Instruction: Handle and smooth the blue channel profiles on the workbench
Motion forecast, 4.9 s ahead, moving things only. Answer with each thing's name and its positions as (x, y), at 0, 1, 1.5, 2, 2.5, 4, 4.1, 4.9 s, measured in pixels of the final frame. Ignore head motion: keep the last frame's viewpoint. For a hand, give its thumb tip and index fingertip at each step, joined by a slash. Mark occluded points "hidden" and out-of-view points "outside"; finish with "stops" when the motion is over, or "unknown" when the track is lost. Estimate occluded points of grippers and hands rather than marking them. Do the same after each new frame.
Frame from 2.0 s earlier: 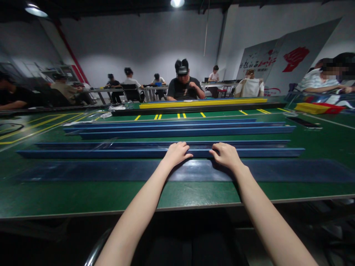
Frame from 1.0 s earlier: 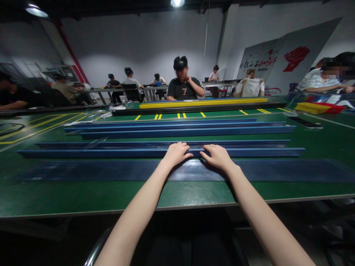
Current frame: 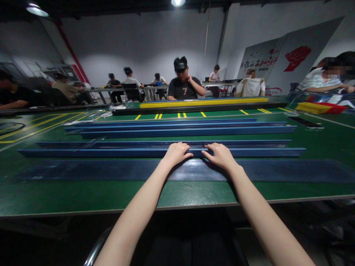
long blue channel profile: (164, 149) (164, 149) (165, 149) (165, 149) (163, 149) (171, 149) (174, 149) (182, 149)
right hand: (203, 152)/(205, 150) (203, 152)/(204, 150) (203, 152)/(204, 150) (203, 151)/(205, 149) (200, 153)/(202, 152) (199, 152)/(201, 151) (199, 151)/(201, 151) (211, 150)/(213, 151)

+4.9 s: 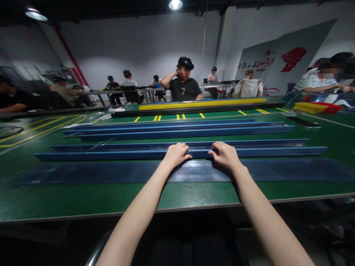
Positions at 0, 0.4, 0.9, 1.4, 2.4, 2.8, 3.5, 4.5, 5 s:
right hand: (210, 151)/(212, 152) (202, 153)/(205, 152) (202, 153)/(204, 152) (202, 153)/(203, 149) (202, 153)/(202, 149) (202, 153)/(202, 149) (202, 153)/(202, 150) (202, 153)/(203, 151) (203, 153)/(204, 154)

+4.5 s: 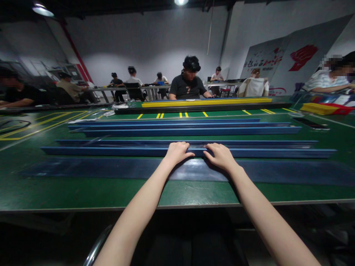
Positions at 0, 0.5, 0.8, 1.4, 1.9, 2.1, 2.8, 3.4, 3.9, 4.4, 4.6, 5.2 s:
long blue channel profile: (186, 149) (185, 148) (186, 148) (187, 149) (187, 149) (187, 149) (188, 149) (197, 149) (199, 149) (199, 148) (200, 148) (208, 149)
right hand: (205, 152)/(205, 150) (206, 151)/(206, 152) (205, 152)/(205, 152) (200, 153)/(200, 150) (198, 152)/(199, 150) (199, 152)/(200, 151) (200, 151)/(202, 152) (213, 150)/(214, 151) (208, 150)/(212, 151) (200, 151)/(205, 152) (201, 151)/(206, 152) (212, 151)/(216, 152)

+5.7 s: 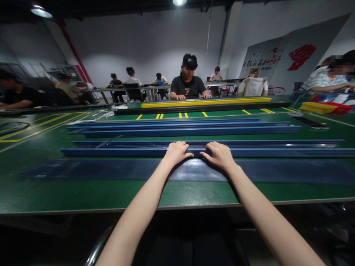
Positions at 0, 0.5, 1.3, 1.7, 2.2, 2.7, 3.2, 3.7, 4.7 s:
right hand: (201, 152)/(207, 151) (203, 151)/(209, 152) (209, 151)/(212, 151) (204, 152)/(204, 148) (203, 153)/(203, 148) (204, 152)/(203, 148) stops

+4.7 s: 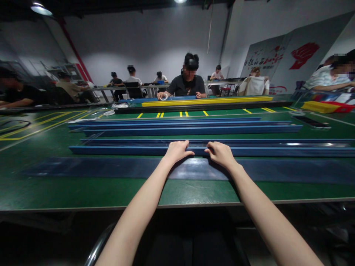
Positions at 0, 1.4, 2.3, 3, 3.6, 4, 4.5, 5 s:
long blue channel profile: (216, 148) (227, 149) (228, 148) (239, 148) (240, 149) (241, 148) (245, 149) (245, 149)
right hand: (206, 150)/(207, 150) (213, 149)/(215, 150) (202, 150)/(205, 150) (214, 149)/(217, 150) (204, 151)/(209, 150) (206, 149)/(211, 150) (212, 149)/(216, 150) (203, 152)/(205, 149)

